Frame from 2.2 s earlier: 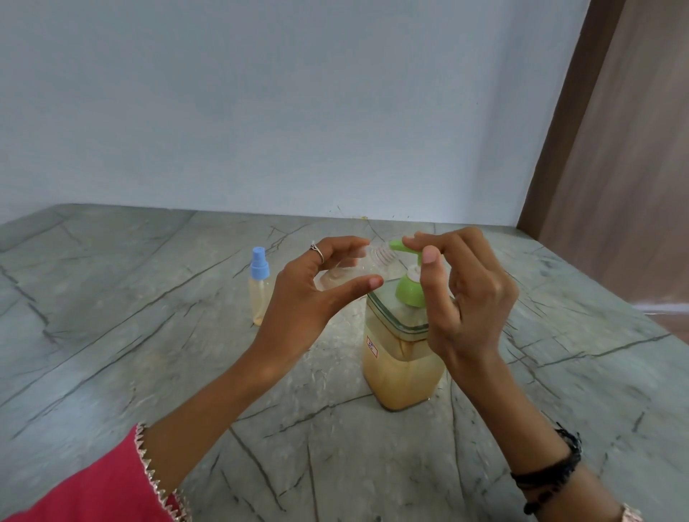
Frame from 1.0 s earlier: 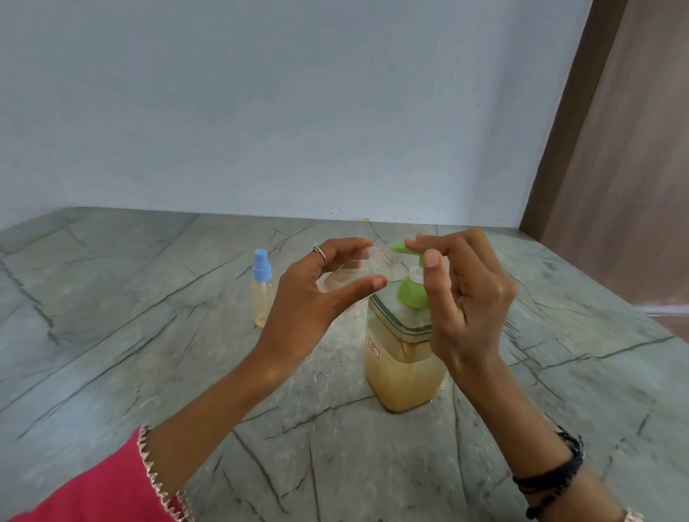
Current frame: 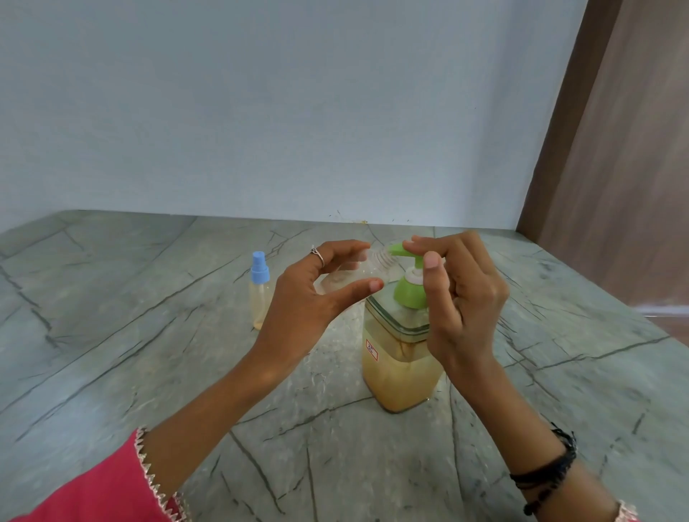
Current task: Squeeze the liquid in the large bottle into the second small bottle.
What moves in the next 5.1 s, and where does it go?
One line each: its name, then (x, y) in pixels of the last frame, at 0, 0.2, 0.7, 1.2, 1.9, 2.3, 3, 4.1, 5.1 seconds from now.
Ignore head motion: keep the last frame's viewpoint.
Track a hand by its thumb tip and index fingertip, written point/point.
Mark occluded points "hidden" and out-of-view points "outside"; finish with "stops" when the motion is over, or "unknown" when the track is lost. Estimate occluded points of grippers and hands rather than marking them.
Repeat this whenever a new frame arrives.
right hand: (439, 246)/(408, 245) (435, 244)/(408, 250) (424, 247)/(409, 264) (430, 244)/(407, 251) (423, 240)/(414, 249) (390, 276)/(407, 241) (394, 270)/(406, 245) (400, 269)/(406, 238) (402, 265)/(402, 254)

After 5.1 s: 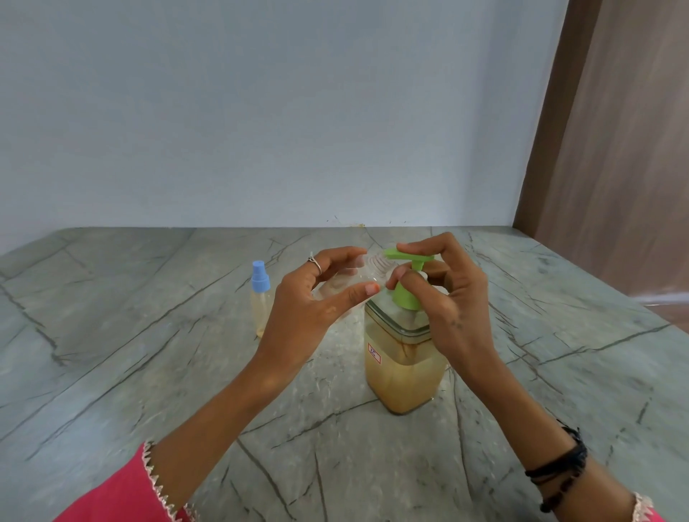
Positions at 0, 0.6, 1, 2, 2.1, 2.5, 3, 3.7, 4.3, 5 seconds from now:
left hand: (377, 288)/(369, 252) (376, 288)/(369, 252) (379, 289)/(371, 253) (380, 289)/(370, 251) (380, 289)/(370, 251) (379, 296)/(369, 254) (396, 296)/(368, 261) (391, 301)/(365, 264) (380, 290)/(361, 257) (371, 283)/(352, 251)
right hand: (398, 267)/(398, 257) (401, 265)/(397, 246) (400, 264)/(393, 256) (402, 233)/(375, 268) (399, 238)/(377, 262) (397, 246)/(385, 274) (403, 238)/(378, 273) (403, 242)/(397, 257) (405, 286)/(396, 238) (379, 270)/(389, 250)

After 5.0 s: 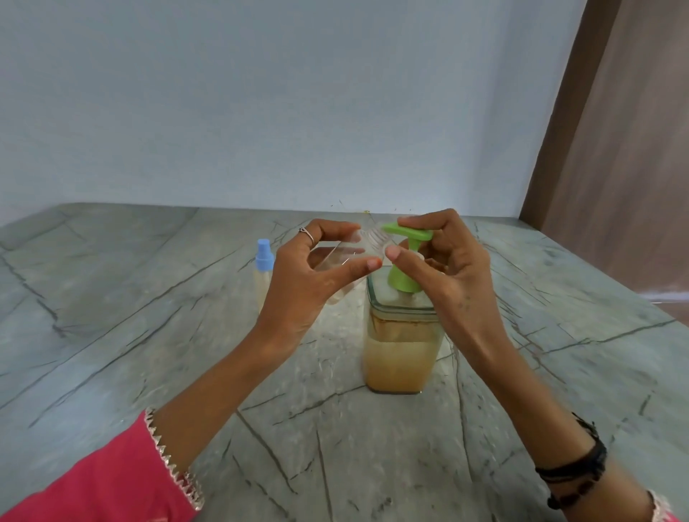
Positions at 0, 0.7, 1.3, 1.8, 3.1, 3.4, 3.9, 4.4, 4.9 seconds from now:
right hand: (388, 248)/(399, 228) (392, 230)/(403, 230) (422, 231)/(400, 229) (429, 227)/(405, 246) (397, 252)/(405, 232) (399, 252)/(405, 227) (396, 253)/(413, 225) (388, 249)/(410, 233) (392, 252)/(408, 224)

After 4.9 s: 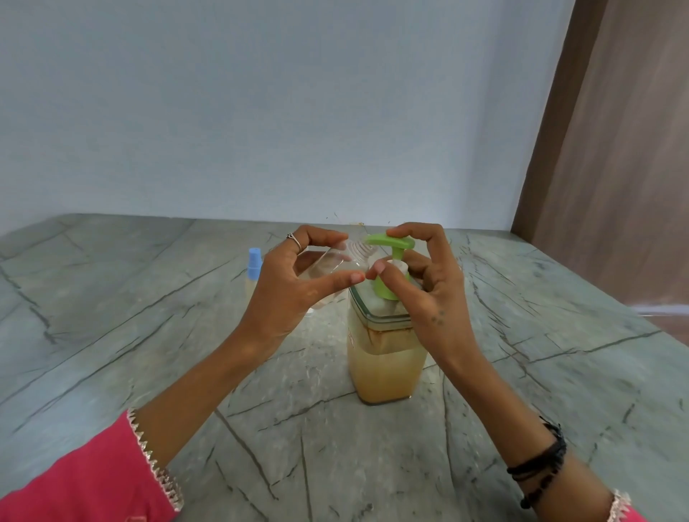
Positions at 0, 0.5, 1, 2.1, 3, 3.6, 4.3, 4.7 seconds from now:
right hand: (376, 260)/(390, 233) (378, 257)/(393, 249) (361, 279)/(389, 233) (372, 273)/(382, 234) (385, 263)/(387, 229) (404, 245)/(389, 242) (357, 291)/(385, 231) (349, 327)/(383, 230)

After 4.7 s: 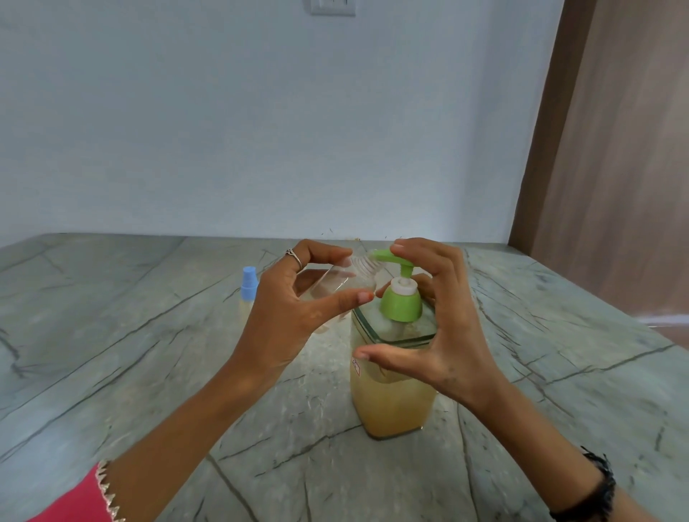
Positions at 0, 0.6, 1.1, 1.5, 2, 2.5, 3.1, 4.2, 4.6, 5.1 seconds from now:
right hand: (353, 352)/(388, 243) (347, 336)/(388, 241) (372, 283)/(392, 248) (378, 277)/(388, 263) (379, 277)/(390, 250) (379, 275)/(388, 265) (383, 274)/(390, 271) (382, 275)/(388, 258) (362, 298)/(391, 241) (368, 291)/(391, 255)

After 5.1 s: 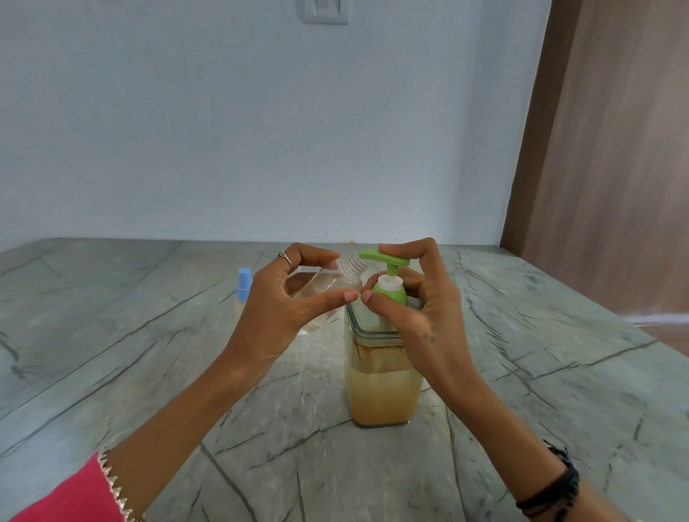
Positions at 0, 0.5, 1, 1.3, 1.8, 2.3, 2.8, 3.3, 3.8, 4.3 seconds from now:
right hand: (359, 290)/(380, 255) (359, 290)/(380, 252) (363, 289)/(381, 261) (362, 289)/(380, 252) (364, 287)/(375, 259) (364, 286)/(378, 254) (366, 285)/(377, 259) (363, 286)/(375, 261) (381, 253)/(372, 251) (374, 221)/(355, 278)

